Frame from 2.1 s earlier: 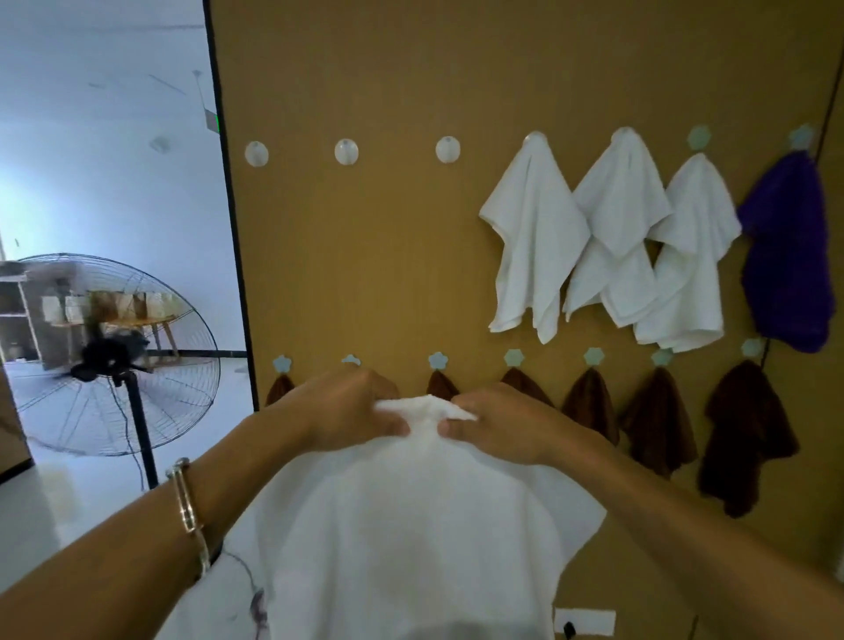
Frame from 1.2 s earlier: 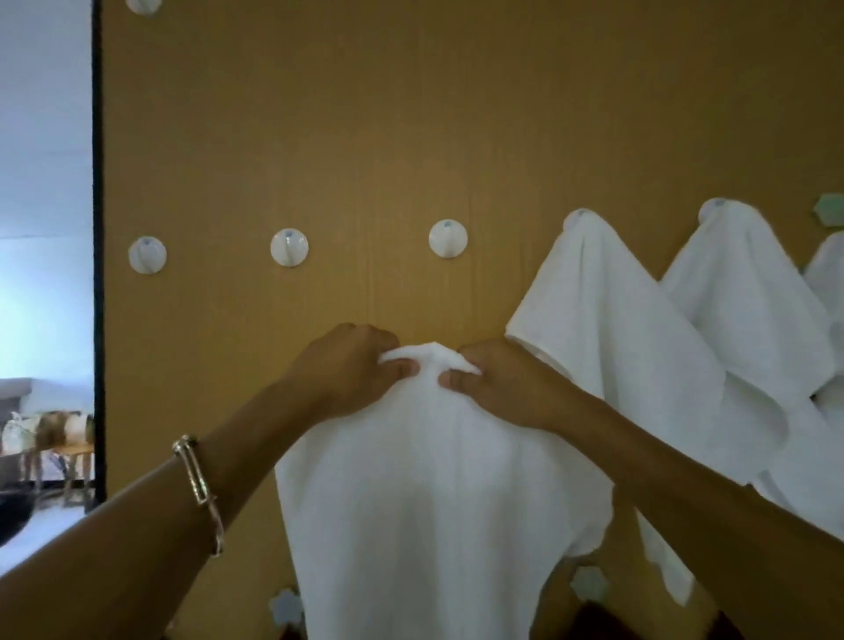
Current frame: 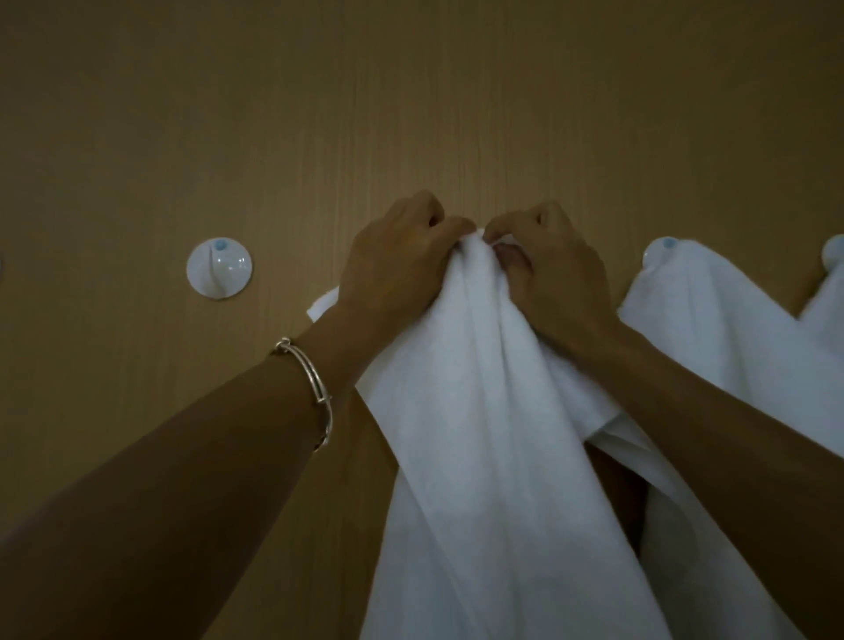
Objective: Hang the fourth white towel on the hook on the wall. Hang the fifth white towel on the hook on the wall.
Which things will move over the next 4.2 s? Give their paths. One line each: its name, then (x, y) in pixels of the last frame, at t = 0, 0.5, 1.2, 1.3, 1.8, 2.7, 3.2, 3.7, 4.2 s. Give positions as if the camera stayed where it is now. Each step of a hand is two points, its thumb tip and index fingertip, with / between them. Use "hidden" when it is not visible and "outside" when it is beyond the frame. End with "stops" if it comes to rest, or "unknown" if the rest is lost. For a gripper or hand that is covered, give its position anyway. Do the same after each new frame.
white towel: (481, 455) (497, 473) (543, 541) (531, 549) (518, 535) (518, 535) hidden hidden hidden
left hand: (453, 246)/(454, 235) (453, 231)/(462, 232) (491, 316)/(479, 306) (487, 331)/(467, 311) (393, 556)/(370, 521) outside unknown
right hand: (500, 240)/(483, 234) (494, 248)/(475, 258) (475, 263)/(467, 308) (441, 286)/(468, 291) (306, 515)/(319, 454) outside unknown

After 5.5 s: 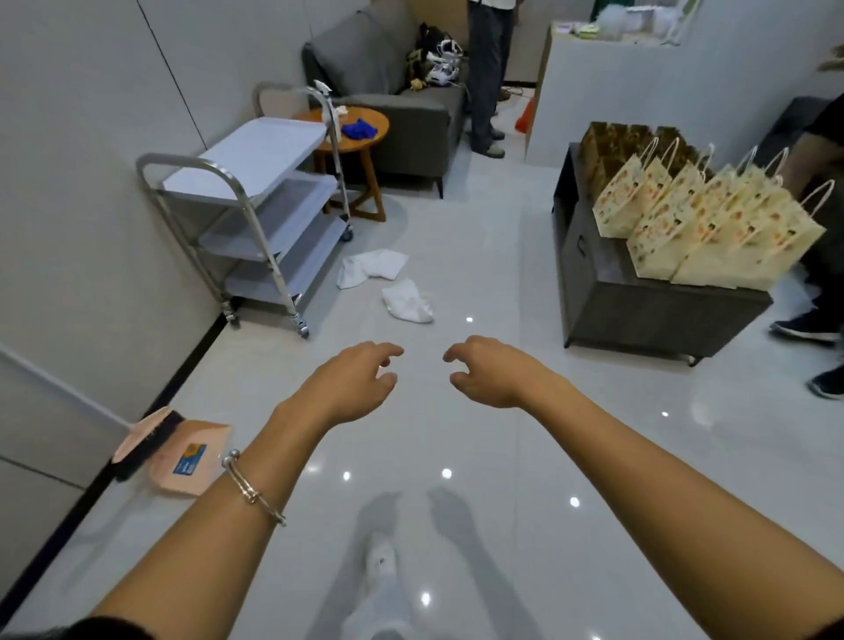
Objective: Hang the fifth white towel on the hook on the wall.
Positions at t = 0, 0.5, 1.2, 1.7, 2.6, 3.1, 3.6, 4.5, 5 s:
white towel: (406, 301) (406, 301) (406, 301) (406, 301) (406, 301) (406, 301) (406, 301) (406, 301) (410, 226)
left hand: (395, 369)/(403, 346) (381, 254)/(388, 242) (390, 174)/(395, 176) (376, 159)/(379, 164) (360, 133)/(365, 139) (380, 178)/(385, 185) (406, 246)/(409, 251) (417, 294)/(419, 296) (410, 202)/(413, 197)
right hand: (453, 369)/(443, 350) (416, 270)/(413, 263) (415, 182)/(411, 186) (397, 166)/(390, 168) (379, 143)/(377, 149) (398, 191)/(396, 198) (425, 250)/(423, 256) (434, 293)/(431, 298) (422, 221)/(424, 224)

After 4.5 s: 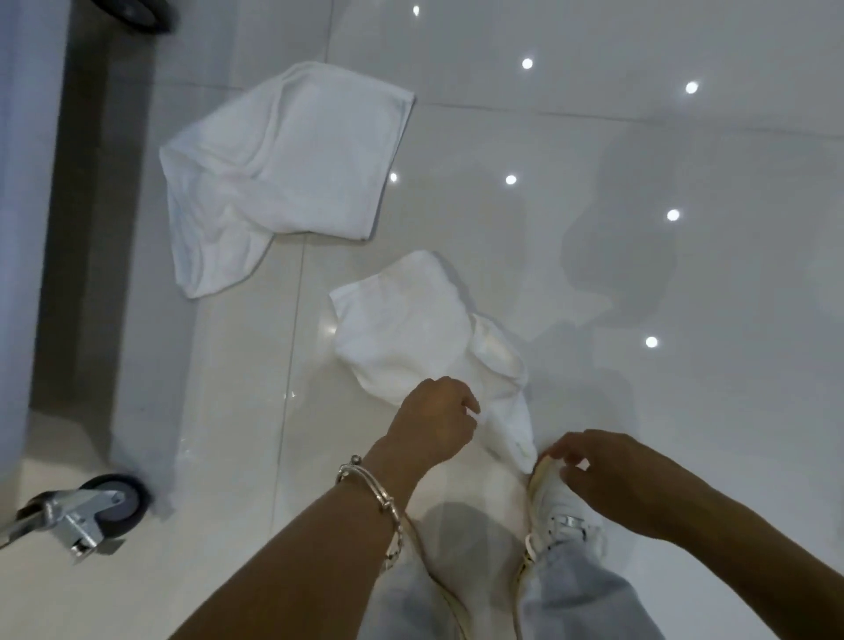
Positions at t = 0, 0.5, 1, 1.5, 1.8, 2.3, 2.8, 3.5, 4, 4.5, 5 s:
white towel: (429, 346) (339, 532) hidden hidden hidden hidden hidden hidden hidden hidden hidden

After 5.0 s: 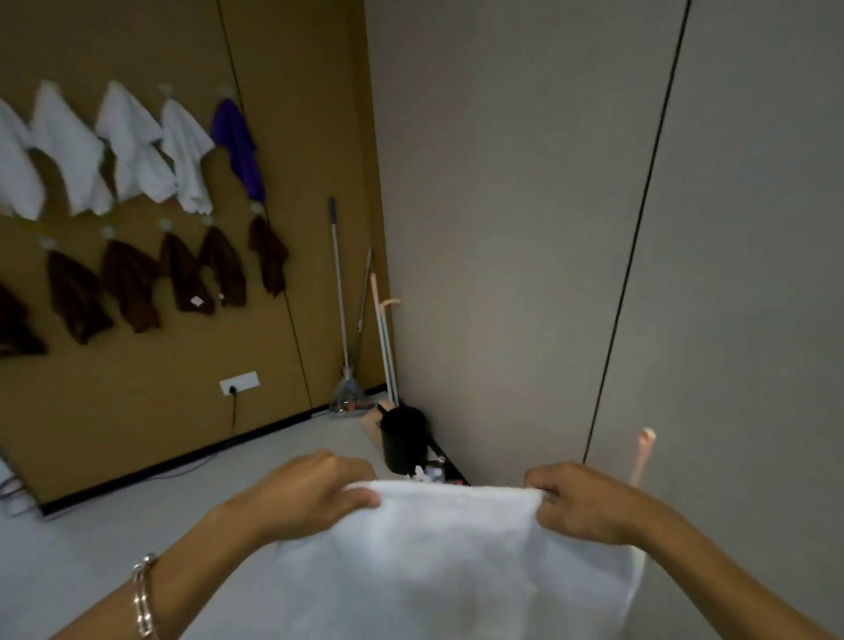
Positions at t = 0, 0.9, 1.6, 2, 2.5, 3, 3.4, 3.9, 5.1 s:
white towel: (455, 567) (230, 421) (169, 387) (118, 361) (68, 341) outside outside outside outside
left hand: (386, 495)/(379, 499) (122, 355)/(134, 362) (114, 305)/(116, 309) (79, 273)/(80, 280) (34, 255)/(24, 263) outside outside outside outside
right hand: (541, 508)/(547, 516) (216, 331)/(224, 341) (166, 306)/(160, 310) (121, 276)/(124, 281) (44, 257)/(63, 267) outside outside outside outside

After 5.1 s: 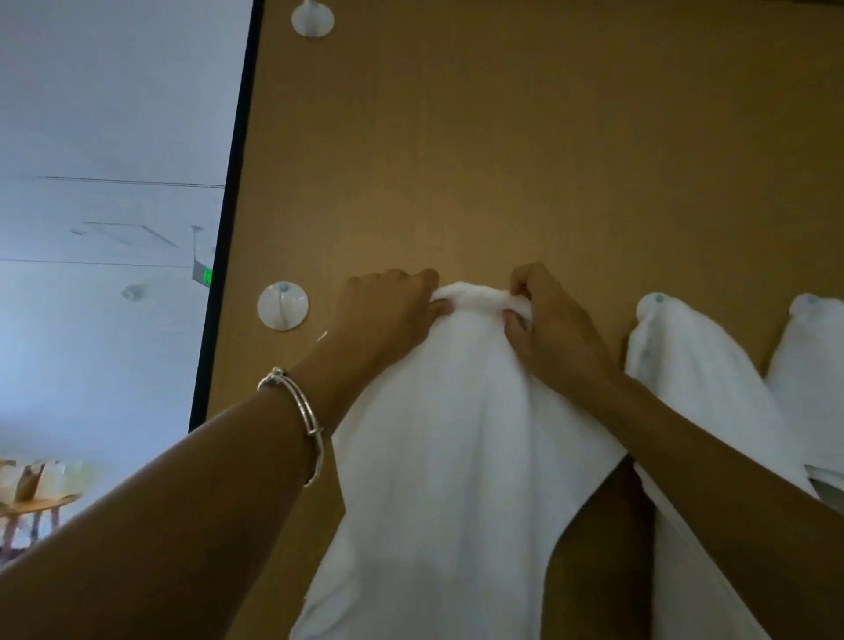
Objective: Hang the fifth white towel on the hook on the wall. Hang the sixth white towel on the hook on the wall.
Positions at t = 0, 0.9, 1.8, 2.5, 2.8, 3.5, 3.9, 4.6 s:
white towel: (448, 468) (472, 468) (470, 532) (447, 439) (447, 439) hidden hidden hidden
left hand: (452, 289)/(427, 284) (457, 310)/(457, 298) (475, 342)/(460, 311) unknown
right hand: (506, 307)/(505, 295) (488, 305)/(470, 300) (486, 345)/(475, 329) unknown

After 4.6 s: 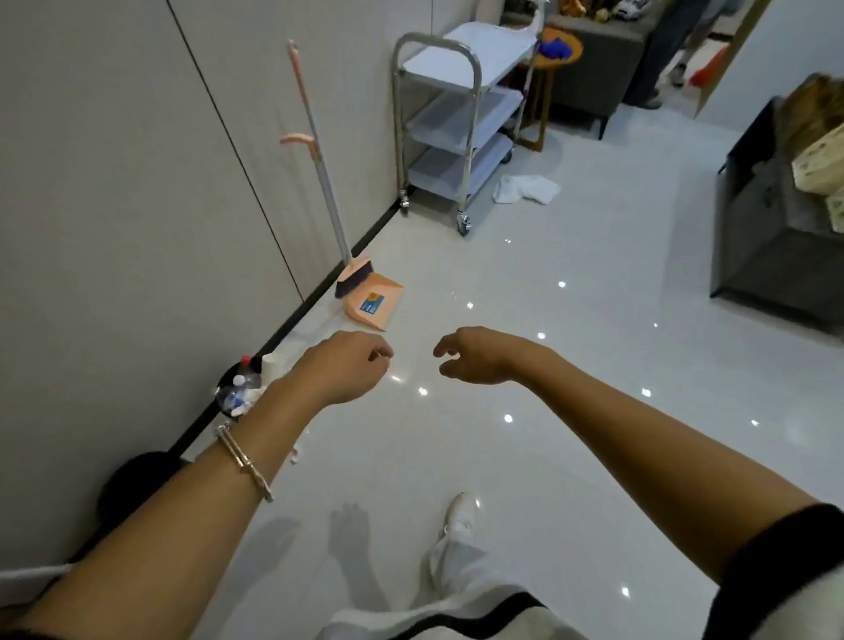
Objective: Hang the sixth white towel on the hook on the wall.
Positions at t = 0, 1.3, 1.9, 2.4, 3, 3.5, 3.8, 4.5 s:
left hand: (384, 354)/(392, 352) (581, 162)/(581, 172) (636, 140)/(634, 151) (676, 87)/(671, 97) (685, 70)/(682, 77) (640, 48)/(637, 56) (625, 43)/(622, 52) (611, 40)/(607, 49)
right hand: (441, 363)/(433, 350) (623, 181)/(616, 185) (674, 158)/(668, 165) (699, 107)/(689, 113) (702, 86)/(692, 93) (659, 48)/(652, 57) (643, 41)/(637, 50) (626, 45)/(622, 56)

